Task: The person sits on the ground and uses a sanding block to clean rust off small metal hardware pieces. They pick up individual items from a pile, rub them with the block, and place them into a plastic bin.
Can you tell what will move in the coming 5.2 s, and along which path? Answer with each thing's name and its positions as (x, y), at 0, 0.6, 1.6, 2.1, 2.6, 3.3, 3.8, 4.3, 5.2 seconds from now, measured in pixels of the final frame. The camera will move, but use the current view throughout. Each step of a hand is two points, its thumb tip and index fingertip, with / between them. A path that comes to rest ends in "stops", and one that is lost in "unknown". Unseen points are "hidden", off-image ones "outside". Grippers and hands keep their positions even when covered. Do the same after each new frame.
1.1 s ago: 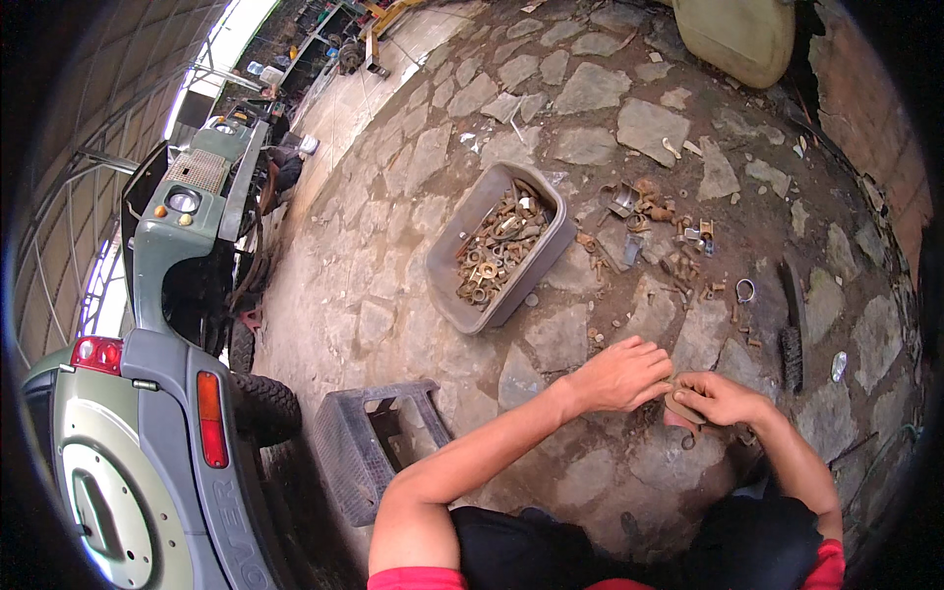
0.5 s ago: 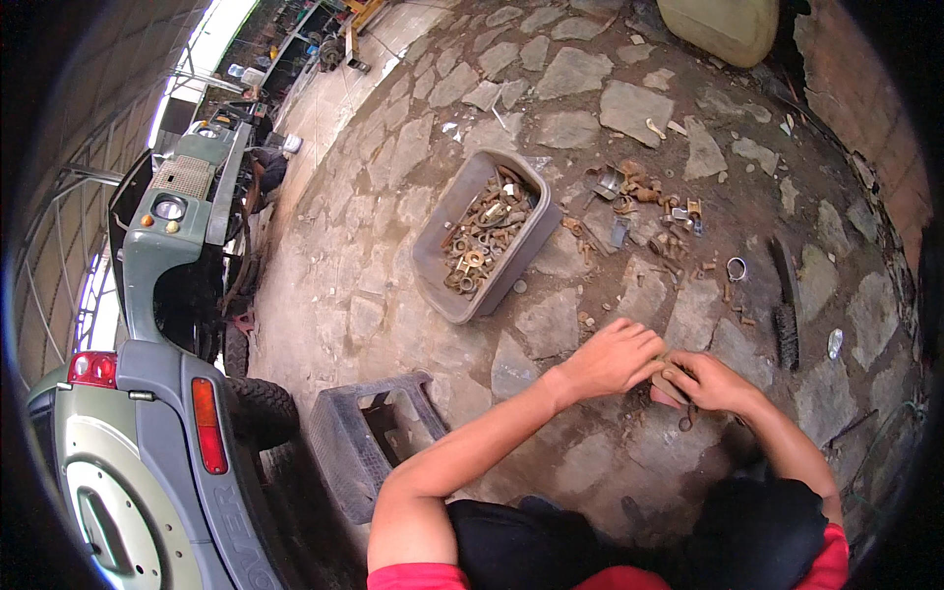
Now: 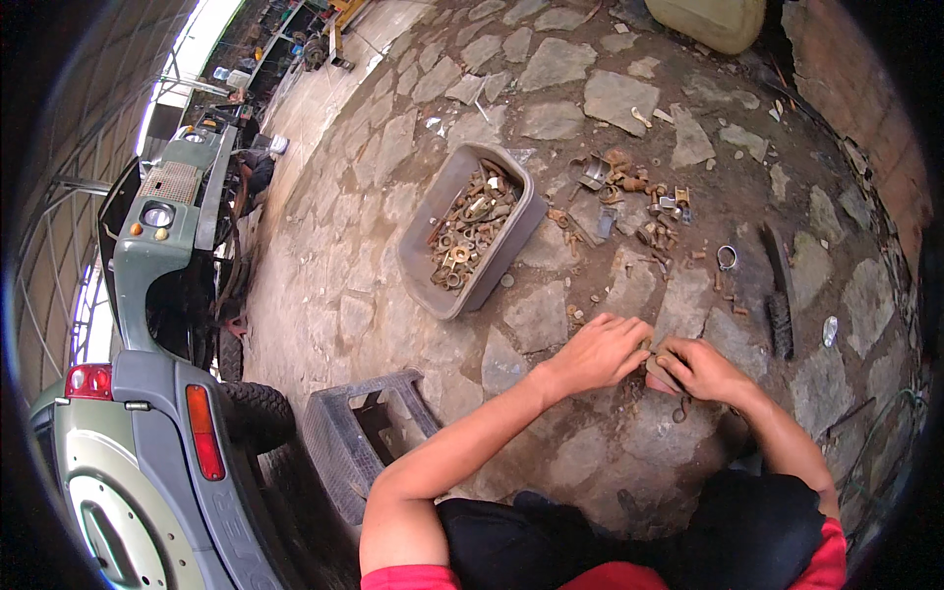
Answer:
reddish-brown sanding pad: (662, 376) (658, 373) (657, 367) (660, 372) (655, 357) (659, 363) stops
left hand: (649, 358)/(644, 340) (650, 357)/(636, 350) (648, 347)/(634, 346) (646, 358)/(646, 340) (649, 337)/(638, 329) (647, 344)/(637, 331) (645, 346)/(631, 340) (645, 353)/(642, 338) (653, 351)/(645, 337)

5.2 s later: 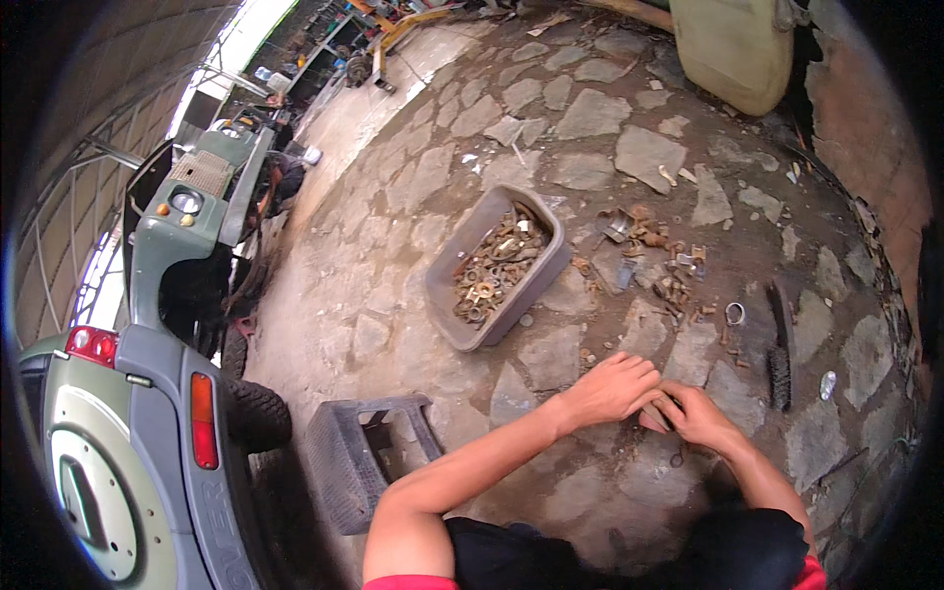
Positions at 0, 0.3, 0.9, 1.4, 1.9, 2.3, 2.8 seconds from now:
reddish-brown sanding pad: (656, 414) (651, 395) (695, 355) (708, 334) (704, 331) (690, 341) (692, 341)
left hand: (657, 396)/(651, 383) (656, 364)/(638, 363) (523, 267)/(513, 248) (653, 380)/(667, 361) (692, 441)/(707, 428) (700, 444)/(718, 424) (705, 434)/(719, 415)
right hand: (659, 399)/(657, 398) (657, 378)/(654, 370) (718, 329)/(694, 331) (724, 337)/(719, 324) (716, 339)/(716, 317) (702, 346)/(699, 325) (706, 347)/(703, 327)

